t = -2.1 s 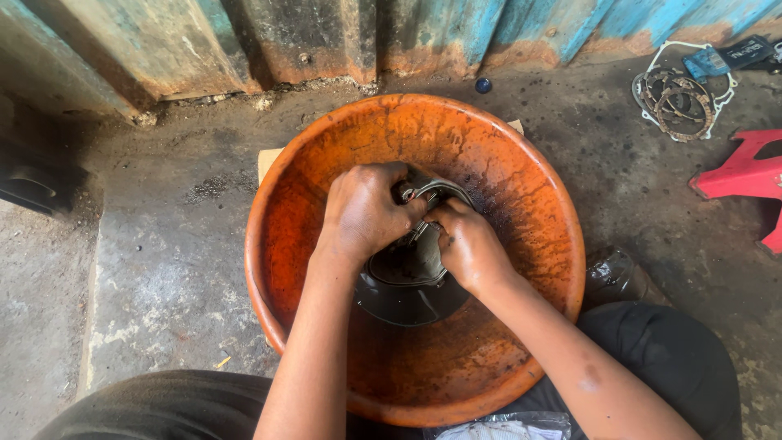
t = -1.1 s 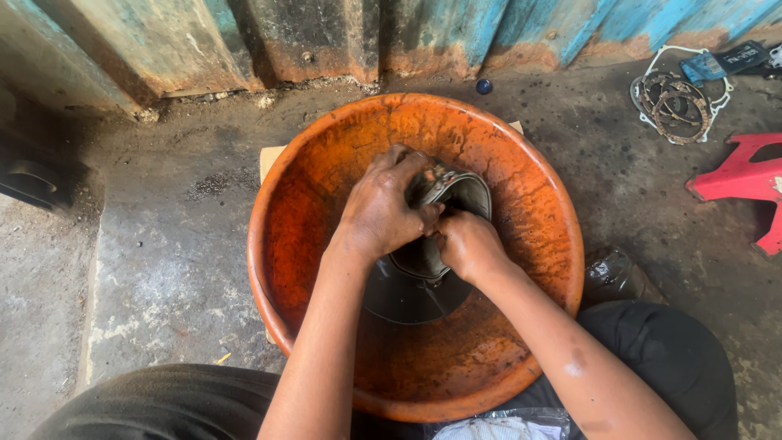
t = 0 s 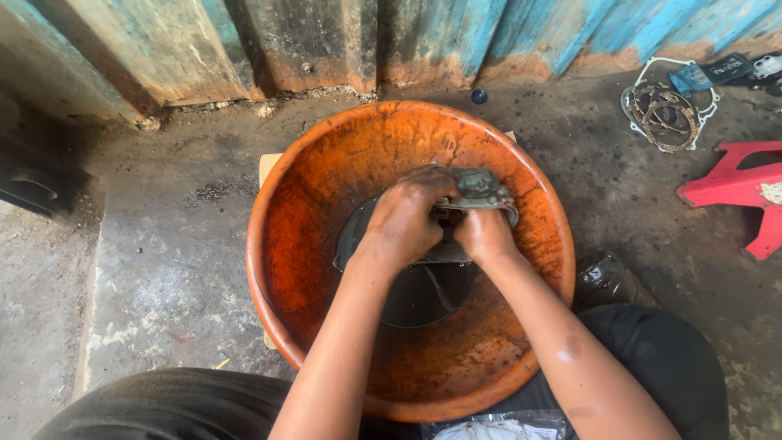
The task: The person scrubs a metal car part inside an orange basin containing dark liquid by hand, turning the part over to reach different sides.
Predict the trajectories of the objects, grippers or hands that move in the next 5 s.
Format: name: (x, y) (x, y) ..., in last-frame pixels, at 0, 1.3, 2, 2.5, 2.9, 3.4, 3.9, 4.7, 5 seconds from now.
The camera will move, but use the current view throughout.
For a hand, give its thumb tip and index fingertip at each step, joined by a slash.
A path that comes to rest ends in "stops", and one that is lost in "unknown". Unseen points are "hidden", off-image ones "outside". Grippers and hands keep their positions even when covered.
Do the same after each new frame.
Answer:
left hand: (433, 216)/(454, 195) (424, 213)/(452, 192) (426, 213)/(456, 192) (424, 214)/(454, 191) (425, 216)/(455, 193) (423, 214)/(456, 189) (429, 209)/(456, 186) (418, 214)/(420, 163) (416, 218)/(408, 175)
right hand: (466, 226)/(455, 201) (431, 263)/(433, 236) (454, 274)/(444, 241) (452, 280)/(444, 236) (452, 289)/(447, 240) (447, 268)/(436, 232) (457, 276)/(449, 235) (462, 297)/(446, 243) (453, 284)/(437, 232)

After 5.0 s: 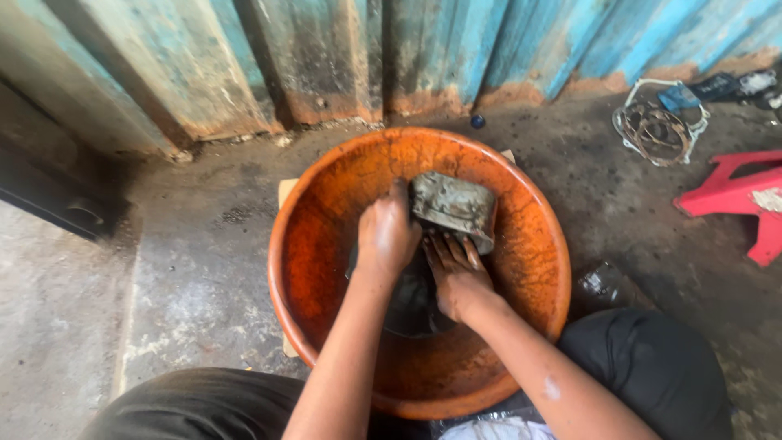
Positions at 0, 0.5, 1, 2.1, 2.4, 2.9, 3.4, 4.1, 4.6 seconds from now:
grey metal engine cover: (448, 215) (442, 206) (443, 210) (445, 217) (445, 218) (438, 202) stops
left hand: (407, 223)/(399, 186) (414, 221)/(396, 213) (404, 233)/(397, 228) (410, 251)/(401, 250) (408, 252)/(399, 250) (407, 208)/(393, 199) (405, 215)/(391, 200) (400, 213)/(390, 199) (398, 216)/(389, 203)
right hand: (446, 285)/(430, 239) (456, 272)/(439, 229) (445, 289)/(421, 240) (453, 288)/(446, 247) (452, 291)/(444, 247) (443, 262)/(432, 229) (431, 290)/(429, 239) (439, 263)/(425, 232) (435, 268)/(433, 255)

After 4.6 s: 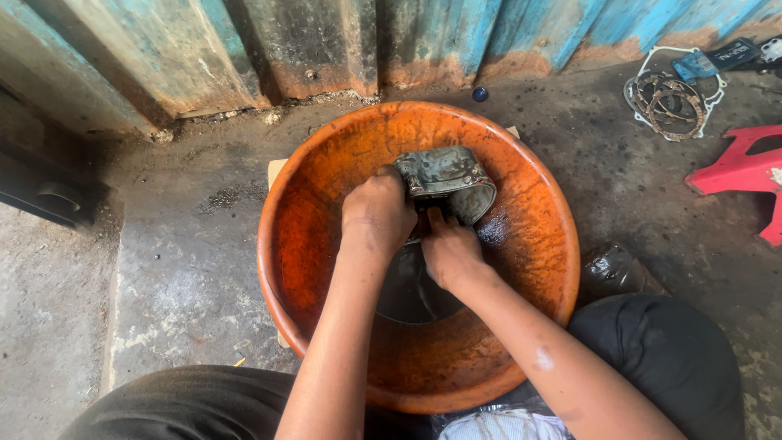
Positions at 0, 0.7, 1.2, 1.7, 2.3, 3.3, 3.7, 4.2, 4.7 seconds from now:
grey metal engine cover: (444, 188) (444, 191) (445, 187) (423, 184) (420, 182) (446, 188) stops
left hand: (399, 205)/(388, 190) (404, 204)/(390, 189) (403, 208)/(388, 187) (393, 213)/(374, 212) (405, 219)/(381, 217) (414, 217)/(400, 214) stops
right hand: (439, 258)/(437, 244) (415, 269)/(417, 245) (454, 263)/(457, 259) (418, 279)/(419, 217) (447, 254)/(447, 218) (446, 263)/(452, 263) (435, 289)/(431, 255) (446, 288)/(457, 287) (439, 227)/(429, 226)

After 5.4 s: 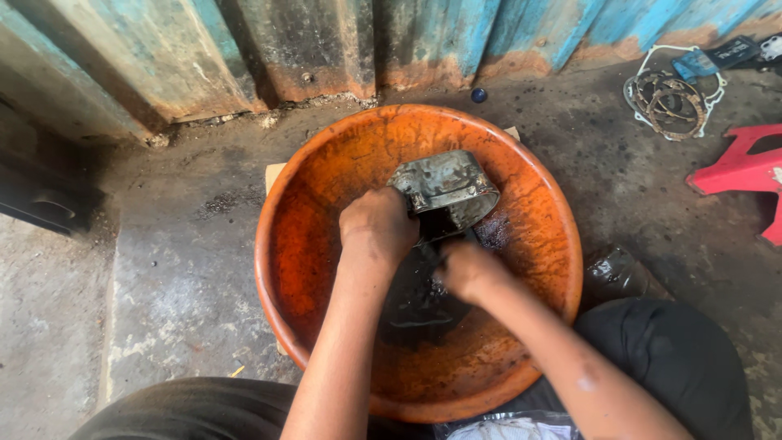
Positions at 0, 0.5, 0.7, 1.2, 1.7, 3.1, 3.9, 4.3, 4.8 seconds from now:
right hand: (435, 275)/(444, 259) (428, 263)/(427, 243) (457, 243)/(457, 210) (457, 245)/(448, 212) (435, 275)/(430, 254) (421, 262)/(434, 257) (408, 277)/(411, 285) (452, 232)/(443, 223) (410, 316)/(409, 324)

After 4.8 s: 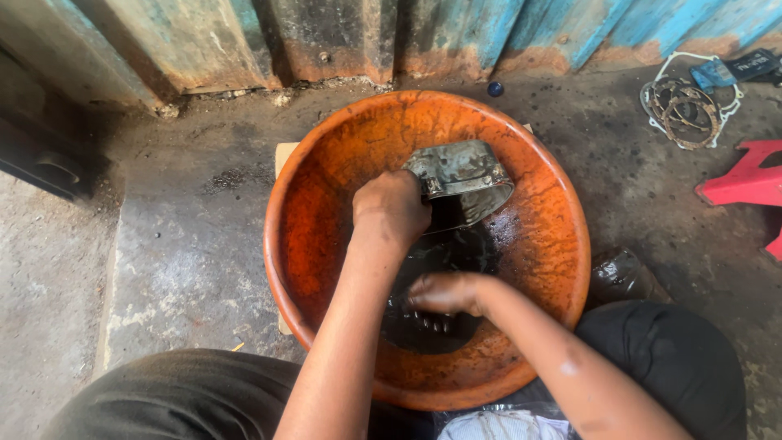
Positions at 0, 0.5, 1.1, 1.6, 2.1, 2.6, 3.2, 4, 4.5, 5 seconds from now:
right hand: (411, 306)/(410, 314) (446, 221)/(439, 214) (427, 261)/(428, 271) (391, 316)/(381, 306) (459, 217)/(457, 202) (449, 252)/(448, 240) (440, 263)/(432, 252) (439, 246)/(444, 220) (430, 251)/(439, 254) (427, 274)/(427, 255)

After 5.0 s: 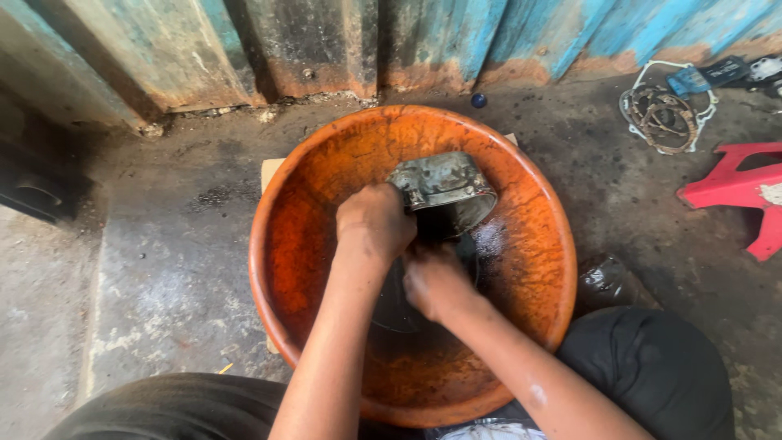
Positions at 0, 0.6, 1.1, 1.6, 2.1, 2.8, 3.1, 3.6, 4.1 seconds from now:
grey metal engine cover: (442, 193) (442, 191) (448, 188) (443, 188) (443, 186) (440, 154) (465, 136) (474, 141) (406, 112)
left hand: (404, 218)/(392, 215) (407, 215)/(393, 213) (412, 213)/(399, 212) (406, 214)/(394, 213) (406, 208)/(392, 208) (392, 187)/(376, 187) (396, 179)/(393, 169) (405, 175)/(404, 161) (341, 166)/(339, 150)
right hand: (419, 281)/(418, 263) (433, 280)/(440, 276) (415, 255)/(419, 251) (440, 243)/(445, 252) (445, 249)/(441, 238) (465, 212)/(453, 224) (475, 183)/(453, 186) (469, 188)/(447, 189) (478, 193)/(457, 193)

